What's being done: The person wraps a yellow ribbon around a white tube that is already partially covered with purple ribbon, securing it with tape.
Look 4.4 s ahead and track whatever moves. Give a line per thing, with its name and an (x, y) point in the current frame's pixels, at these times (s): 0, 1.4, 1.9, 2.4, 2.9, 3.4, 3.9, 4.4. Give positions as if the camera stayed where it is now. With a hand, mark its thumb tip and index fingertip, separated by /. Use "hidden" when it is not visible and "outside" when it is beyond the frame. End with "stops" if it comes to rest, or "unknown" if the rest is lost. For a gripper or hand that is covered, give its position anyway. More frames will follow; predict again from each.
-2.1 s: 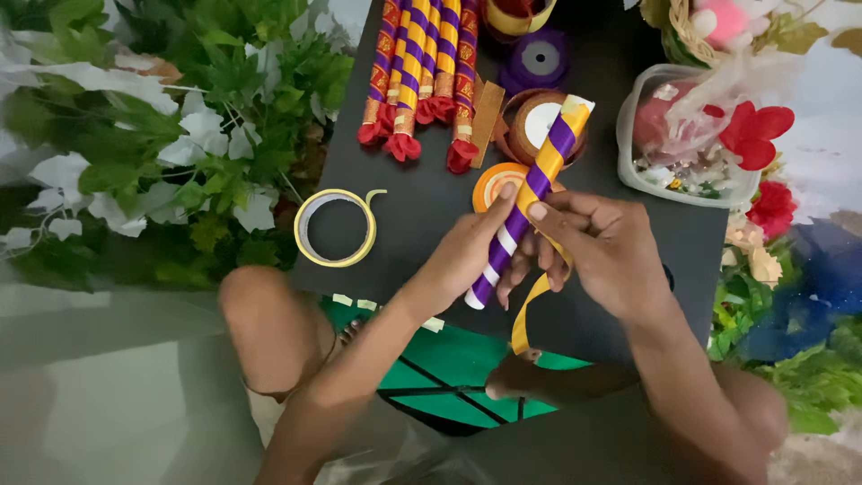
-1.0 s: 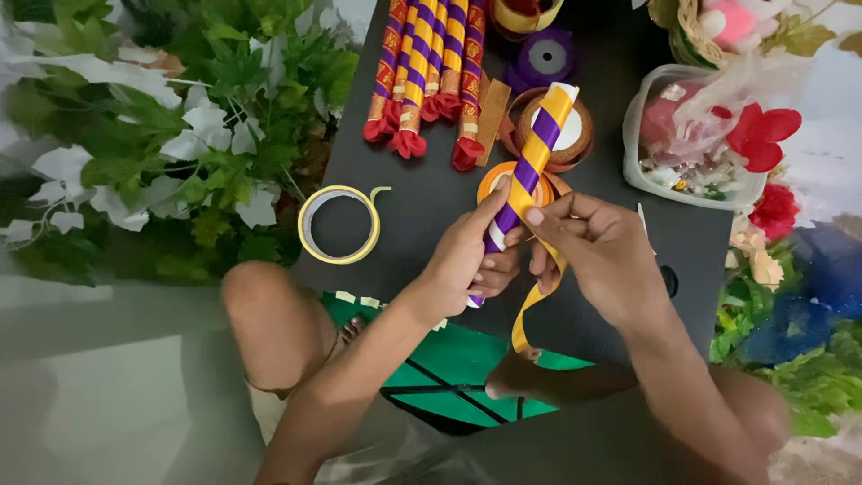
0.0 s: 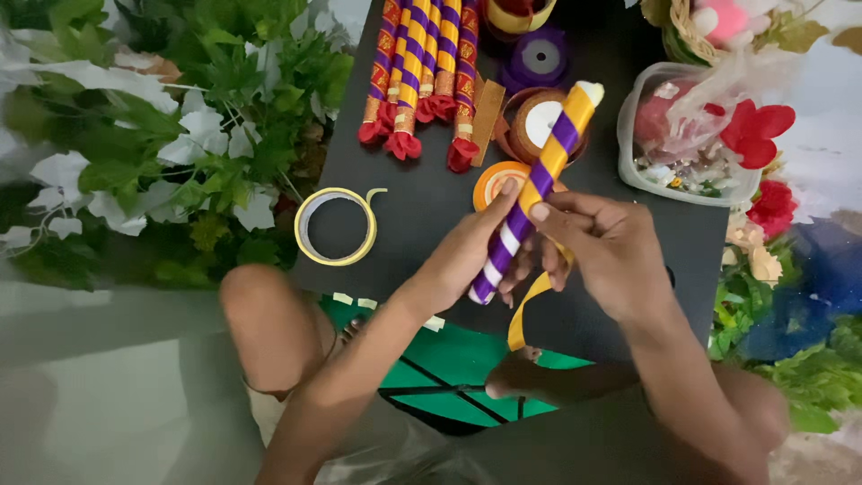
purple and yellow striped tube: (536, 193) (520, 181) (524, 187) (538, 181) (523, 167) (527, 166) (531, 171) (539, 170)
left hand: (513, 177)/(530, 245) (496, 175)/(501, 239) (501, 181)/(498, 251) (516, 187)/(524, 245) (501, 175)/(504, 241) (498, 174)/(498, 239) (503, 182)/(511, 249) (514, 191)/(524, 248)
right hand: (538, 213)/(528, 210) (524, 217)/(516, 221) (523, 223)/(509, 220) (535, 212)/(522, 211) (529, 217)/(517, 219) (526, 222)/(517, 216) (528, 219)/(514, 217) (532, 214)/(521, 211)

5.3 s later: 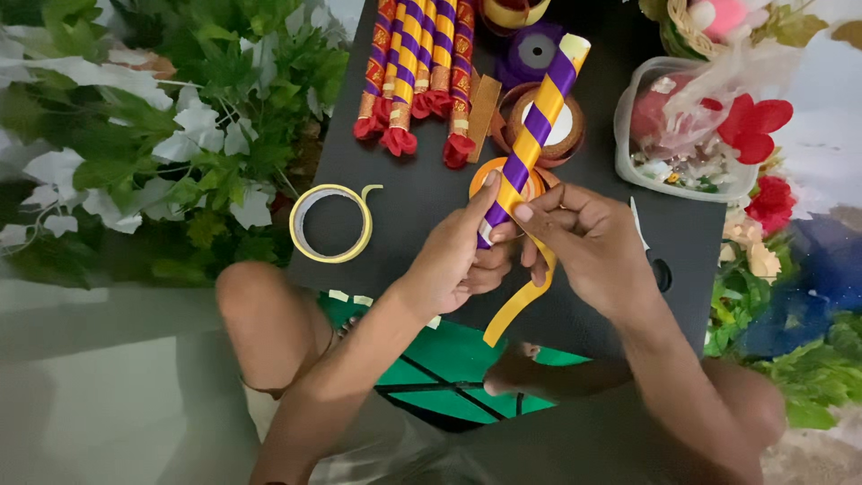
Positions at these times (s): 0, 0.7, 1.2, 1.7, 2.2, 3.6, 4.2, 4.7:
purple and yellow striped tube: (527, 148) (532, 167) (507, 188) (499, 189) (494, 184) (485, 188) (474, 184) (483, 191)
left hand: (490, 172)/(497, 236) (502, 176)/(512, 249) (521, 217)/(501, 220) (510, 208)/(497, 235) (501, 205)/(497, 229) (509, 221)/(506, 221) (496, 216)/(496, 212) (503, 227)/(510, 216)
right hand: (525, 215)/(511, 217) (525, 219)/(515, 221) (511, 240)/(500, 239) (510, 241)/(508, 248) (512, 239)/(506, 244) (511, 236)/(515, 248) (510, 243)/(516, 252) (519, 242)/(525, 256)

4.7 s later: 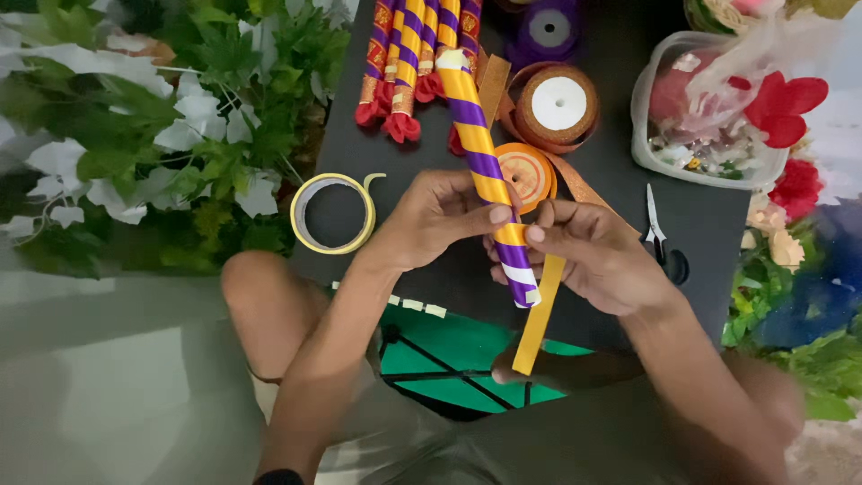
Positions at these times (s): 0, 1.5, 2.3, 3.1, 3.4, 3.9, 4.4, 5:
purple and yellow striped tube: (489, 179) (456, 162) (460, 173) (464, 158) (462, 161) (461, 162) (462, 167) (467, 165)
yellow ribbon strip: (547, 290) (545, 250) (553, 264) (547, 243) (548, 250) (556, 261) (560, 263) (539, 256)
left hand: (509, 217)/(517, 205) (477, 182)/(491, 183) (480, 194)/(495, 190) (490, 174)/(491, 181) (486, 180)/(490, 183) (481, 185)/(489, 181) (481, 189)/(492, 184) (493, 187)/(501, 183)
right hand: (527, 233)/(532, 247) (515, 205)/(517, 210) (517, 219)/(517, 222) (514, 210)/(522, 212) (518, 213)/(524, 219) (518, 215)/(516, 222) (519, 216)/(532, 233) (524, 208)/(541, 219)

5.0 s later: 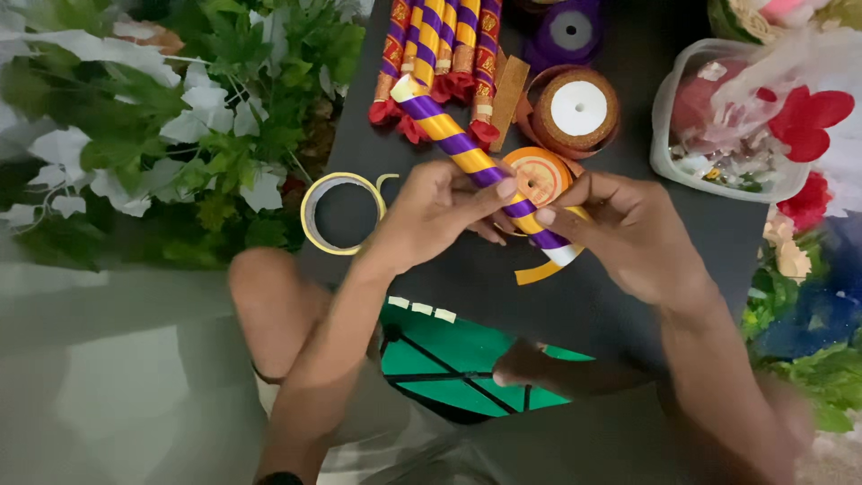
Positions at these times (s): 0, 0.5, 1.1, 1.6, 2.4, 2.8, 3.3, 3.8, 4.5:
purple and yellow striped tube: (485, 170) (475, 167) (472, 170) (472, 178) (468, 180) (472, 173) (470, 172) (466, 172) (461, 167)
yellow ribbon strip: (555, 265) (561, 259) (574, 266) (567, 269) (576, 267) (567, 259) (561, 261) (564, 262) (588, 263)
left hand: (513, 193)/(519, 189) (527, 212)/(514, 197) (520, 221)/(513, 186) (521, 213)/(513, 190) (512, 216)/(508, 186) (515, 200)/(503, 168) (520, 191)/(505, 200) (516, 203)/(508, 189) (514, 201)/(505, 191)
right hand: (541, 215)/(558, 227) (532, 214)/(540, 223) (535, 217)/(534, 225) (536, 218)/(537, 222) (532, 221)/(530, 228) (541, 214)/(542, 216) (538, 214)/(538, 216) (534, 221)/(540, 225) (534, 217)/(540, 226)

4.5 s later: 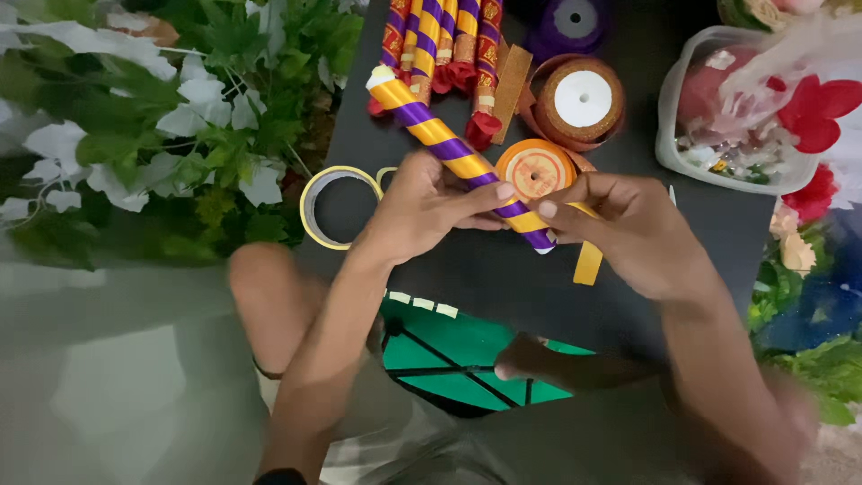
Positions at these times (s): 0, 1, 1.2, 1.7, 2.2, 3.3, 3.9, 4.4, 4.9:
yellow ribbon strip: (590, 256) (594, 214) (593, 208) (588, 199) (586, 200) (584, 210) (579, 255) (588, 207) (588, 206)
left hand: (515, 194)/(506, 183) (523, 169)/(494, 198) (516, 174)/(495, 197) (504, 176)/(495, 188) (508, 185)/(497, 188) (506, 194)/(493, 189) (501, 205)/(492, 186) (520, 192)/(510, 159) (526, 206)/(497, 158)
right hand: (536, 209)/(542, 219) (544, 198)/(556, 217) (548, 198)/(558, 216) (546, 189)/(550, 202) (538, 195)/(541, 207) (544, 208)/(547, 218) (532, 216)/(536, 231) (547, 208)/(556, 215) (541, 202)/(549, 210)

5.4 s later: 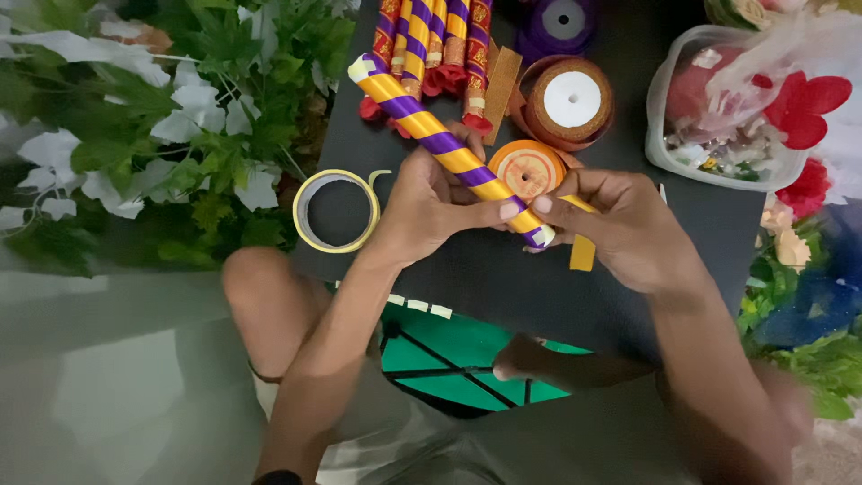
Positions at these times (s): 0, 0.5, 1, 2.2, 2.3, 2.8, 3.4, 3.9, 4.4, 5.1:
purple and yellow striped tube: (451, 151) (453, 159) (451, 162) (461, 168) (462, 169) (459, 194) (476, 220) (488, 218) (543, 187) (522, 204)
yellow ribbon strip: (579, 206) (579, 208) (576, 207) (590, 210) (593, 211) (593, 245) (609, 256) (609, 249) (616, 254) (620, 250)
left hand: (511, 216)/(482, 161) (515, 221)/(490, 167) (513, 211)/(487, 164) (519, 211)/(510, 203) (513, 207)/(498, 230) (528, 254)/(551, 222) (550, 259)/(570, 226) (554, 241)/(571, 198) (574, 179)/(584, 196) (557, 196)/(531, 235)
right hand: (534, 203)/(538, 215) (533, 213)/(537, 218) (528, 210)/(535, 216) (544, 215)/(558, 226) (543, 214)/(560, 227) (554, 226)/(545, 230) (566, 227)/(560, 238) (578, 190)/(551, 224) (673, 189)/(627, 153) (617, 231)/(589, 231)

